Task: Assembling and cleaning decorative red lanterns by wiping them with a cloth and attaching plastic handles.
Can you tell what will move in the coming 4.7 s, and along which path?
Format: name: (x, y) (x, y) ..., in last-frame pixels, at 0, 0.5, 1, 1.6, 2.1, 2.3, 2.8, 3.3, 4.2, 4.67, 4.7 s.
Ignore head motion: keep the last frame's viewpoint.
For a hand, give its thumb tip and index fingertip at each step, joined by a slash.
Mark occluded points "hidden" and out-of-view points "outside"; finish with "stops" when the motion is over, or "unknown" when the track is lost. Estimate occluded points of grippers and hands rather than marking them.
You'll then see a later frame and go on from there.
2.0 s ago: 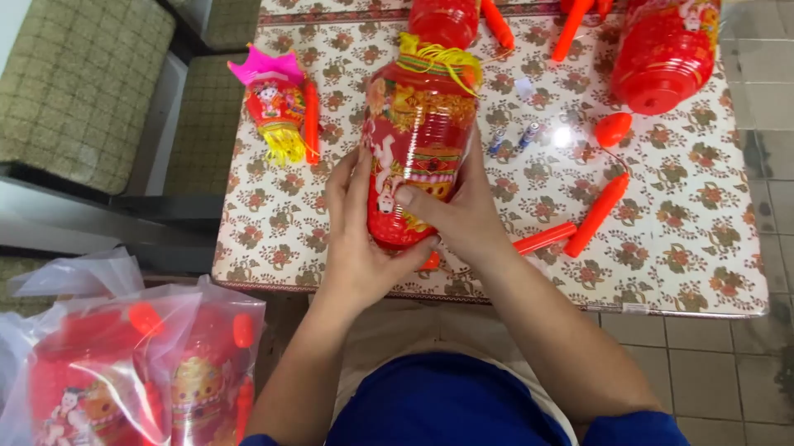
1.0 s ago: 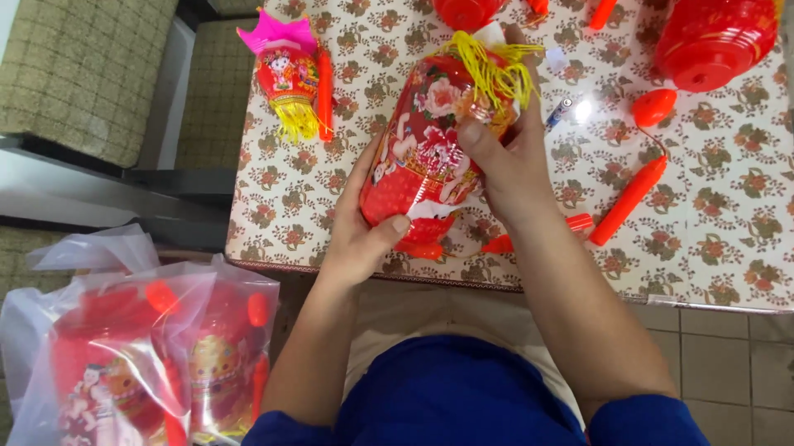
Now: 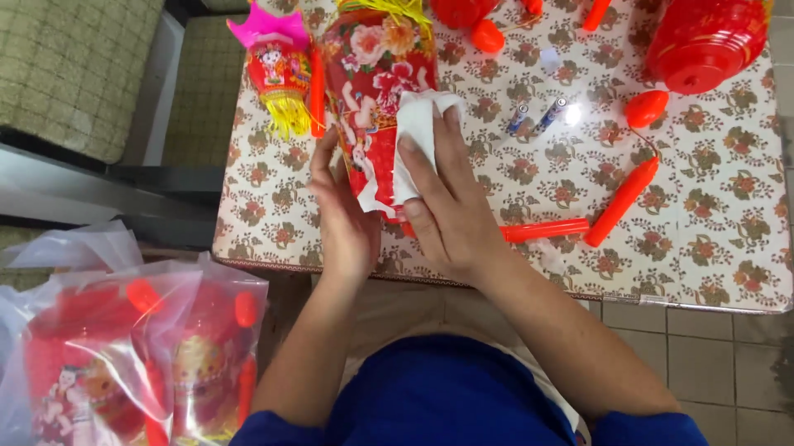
red lantern with yellow tassel: (383, 105) (370, 107) (365, 122) (395, 148) (424, 140) (432, 146) (422, 160) (414, 148) (435, 172) (406, 141) (404, 140)
white wiping cloth: (416, 142) (420, 121) (398, 125) (454, 37) (482, 28) (485, 24) (457, 60) (464, 47) hidden hidden hidden
left hand: (305, 184)/(336, 123) (375, 180)/(329, 125) (347, 177)/(337, 127) (409, 210)/(356, 138) (445, 234)/(358, 127) (437, 226)/(376, 124) (422, 240)/(373, 133) (438, 229)/(365, 122) (404, 224)/(405, 149) (402, 202)/(376, 124) (400, 197)/(373, 122)
right hand: (415, 198)/(400, 140) (417, 183)/(419, 137) (397, 214)/(372, 152) (386, 198)/(452, 55) (427, 173)/(476, 48) (432, 148)/(493, 46) (418, 175)/(454, 72) (411, 173)/(457, 60) (460, 116)/(472, 49) (414, 164)/(410, 113) (408, 171)/(409, 117)

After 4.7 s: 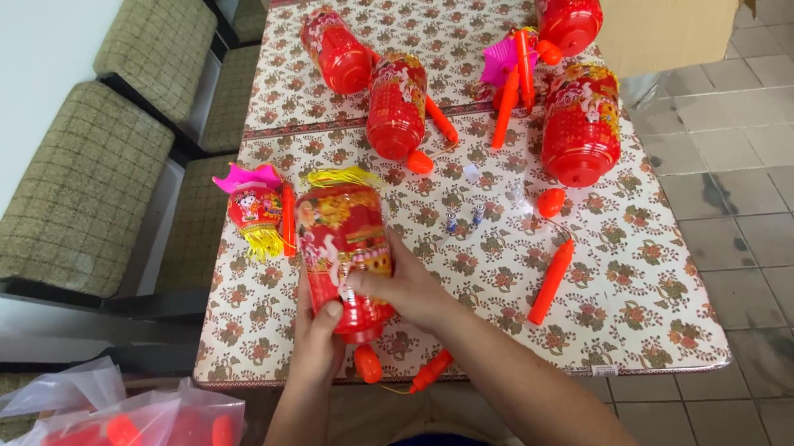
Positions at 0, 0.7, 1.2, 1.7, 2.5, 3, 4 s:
red lantern with yellow tassel: (346, 258) (301, 270) (280, 274) (284, 280) (281, 270) (283, 277) (290, 275)
white wiping cloth: hidden hidden (363, 228) (358, 259) stops
left hand: (341, 307)/(324, 243) (297, 308)/(286, 244) (303, 308)/(253, 266) (308, 328)/(267, 252) (300, 293)/(256, 249) (304, 309)/(260, 255) (297, 321)/(276, 257)
right hand: (344, 286)/(352, 236) (342, 353)/(354, 222) (333, 333)/(359, 231) (331, 346)/(368, 213) (350, 335)/(358, 225) (344, 327)/(363, 219) (352, 330)/(358, 216)

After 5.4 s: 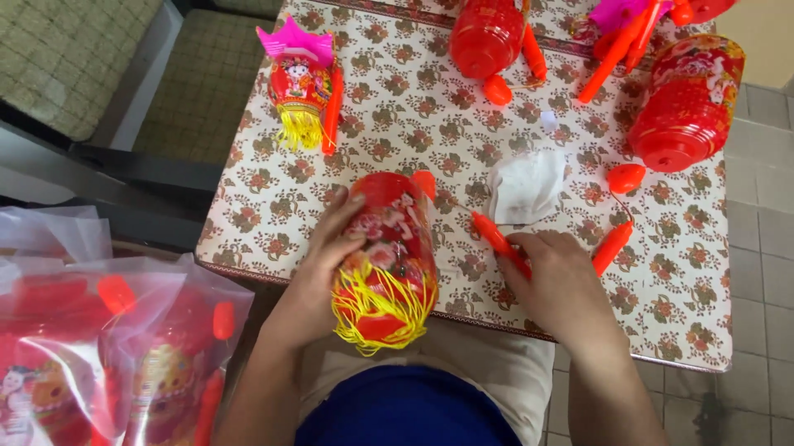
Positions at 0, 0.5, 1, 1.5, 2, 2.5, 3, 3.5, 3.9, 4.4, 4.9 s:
red lantern with yellow tassel: (387, 254) (398, 242) (401, 242) (379, 208) (387, 207) (416, 189) (456, 174) (461, 142) (453, 139) (419, 96) (405, 60)
orange-red plastic handle: (501, 244) (452, 224) (475, 242) (475, 242) (481, 251) (447, 242) (438, 241) (437, 204) (407, 186) (379, 110) hidden
left hand: (375, 264)/(371, 235) (353, 270)/(366, 236) (427, 311)/(402, 233) (413, 266)/(370, 172) (409, 248)/(381, 132) (403, 246)/(432, 140) (412, 219)/(486, 153) (421, 179)/(484, 134) (440, 238)/(434, 191) (385, 179)/(402, 153) (377, 122)/(384, 85)
right hand: (503, 260)/(508, 240) (452, 238)/(452, 207) (417, 164)/(412, 168) (495, 164)/(486, 182) (455, 227)/(463, 196) (470, 240)/(458, 219) (479, 240)/(485, 236) (436, 220)/(449, 234) (477, 188)/(505, 120) (421, 153)/(457, 91) (395, 103)/(433, 61)

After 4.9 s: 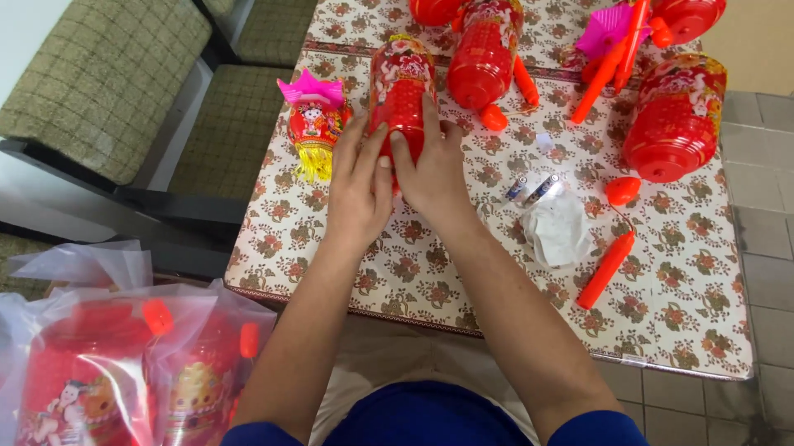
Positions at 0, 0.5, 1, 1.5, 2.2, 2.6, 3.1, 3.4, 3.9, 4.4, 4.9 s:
red lantern with yellow tassel: (403, 99) (409, 99) (412, 98) (415, 96) (424, 103) stops
red lantern with yellow tassel: (676, 118) (676, 118) (678, 111) (709, 119) (546, 224) (499, 230) (430, 255) (419, 210) stops
orange-red plastic handle: (607, 269) (607, 269) (607, 269) (605, 263) (561, 299) (527, 316) (538, 319) (582, 271) (597, 234) (592, 255) (587, 247)
left hand: (380, 154)/(385, 122) (409, 163)/(415, 136) (429, 176)/(427, 145) (426, 173)/(430, 145) (507, 248)/(590, 199) (486, 276)/(516, 198) (423, 307)/(429, 223) (453, 294)/(464, 211) (565, 274)/(569, 246) (537, 279)/(568, 255) (541, 272)/(552, 259)
right hand: (396, 136)/(428, 98) (447, 145)/(456, 107) (648, 131)/(722, 102) (712, 152)/(767, 120) (589, 301)/(603, 207) (527, 347)/(538, 308) (560, 310)/(549, 294) (583, 281)/(563, 265) (575, 264)/(565, 240) (561, 286)/(548, 249) (654, 249)/(639, 220)

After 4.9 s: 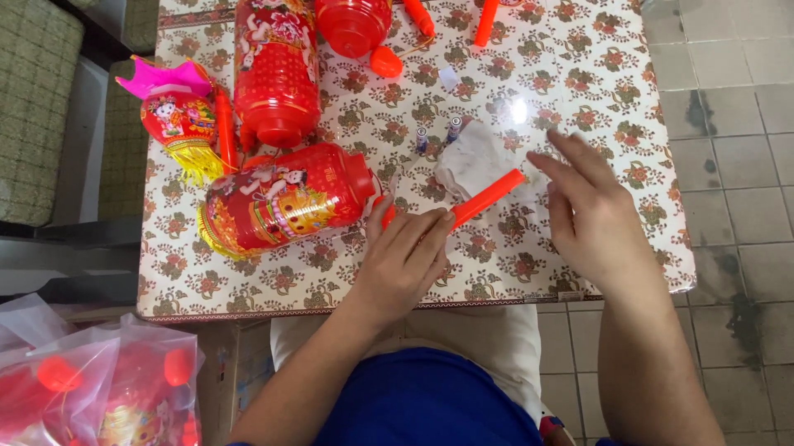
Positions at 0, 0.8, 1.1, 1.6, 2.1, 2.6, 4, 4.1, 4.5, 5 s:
orange-red plastic handle: (485, 198) (481, 246) (484, 246) (481, 247) (478, 248) (479, 244) (425, 274) (410, 271) (426, 253) (416, 250)
blue and silver battery: (454, 129) (454, 129) (454, 129) (454, 129) (454, 129) (454, 129) (454, 129) (454, 129) (457, 126) (446, 255)
left hand: (446, 235)/(450, 221) (455, 255)/(443, 231) (454, 259)/(443, 232) (456, 262)/(443, 233) (458, 262)/(444, 234) (458, 262)/(441, 234) (437, 287)/(438, 235) (422, 279)/(429, 234) (423, 258)/(423, 236) (421, 248)/(418, 233)
right hand: (555, 185)/(532, 156) (493, 236)/(481, 238) (489, 254)/(484, 227) (494, 240)/(482, 237) (487, 242)/(480, 241) (476, 251)/(476, 239) (437, 277)/(435, 252) (425, 270)/(423, 249) (444, 134)/(446, 122) (439, 266)/(430, 246)

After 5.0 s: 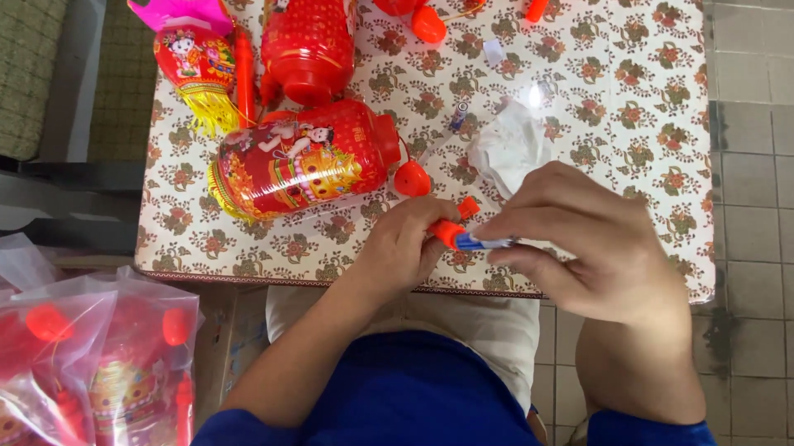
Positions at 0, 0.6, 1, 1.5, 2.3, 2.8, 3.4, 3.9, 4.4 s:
orange-red plastic handle: (448, 233) (449, 219) (449, 216) (451, 219) (529, 214) (514, 216) (506, 228) (504, 231) (498, 234)
blue and silver battery: (459, 116) (459, 116) (491, 145) (469, 215) (508, 210) (492, 213) hidden hidden hidden
left hand: (452, 231)/(452, 214) (454, 234)/(445, 211) (454, 233)/(444, 208) (455, 237)/(443, 210) (468, 225)/(462, 207) (476, 231)/(476, 208) (478, 237)/(471, 217) (482, 242)/(481, 217) (481, 246)/(477, 220)
right hand: (489, 254)/(483, 231) (468, 115)/(469, 75) (497, 134)/(496, 138) (473, 253)/(474, 173) (528, 225)/(511, 196) (512, 224)/(509, 202) (505, 233)/(510, 218) (504, 233)/(506, 222) (500, 237)/(504, 228)

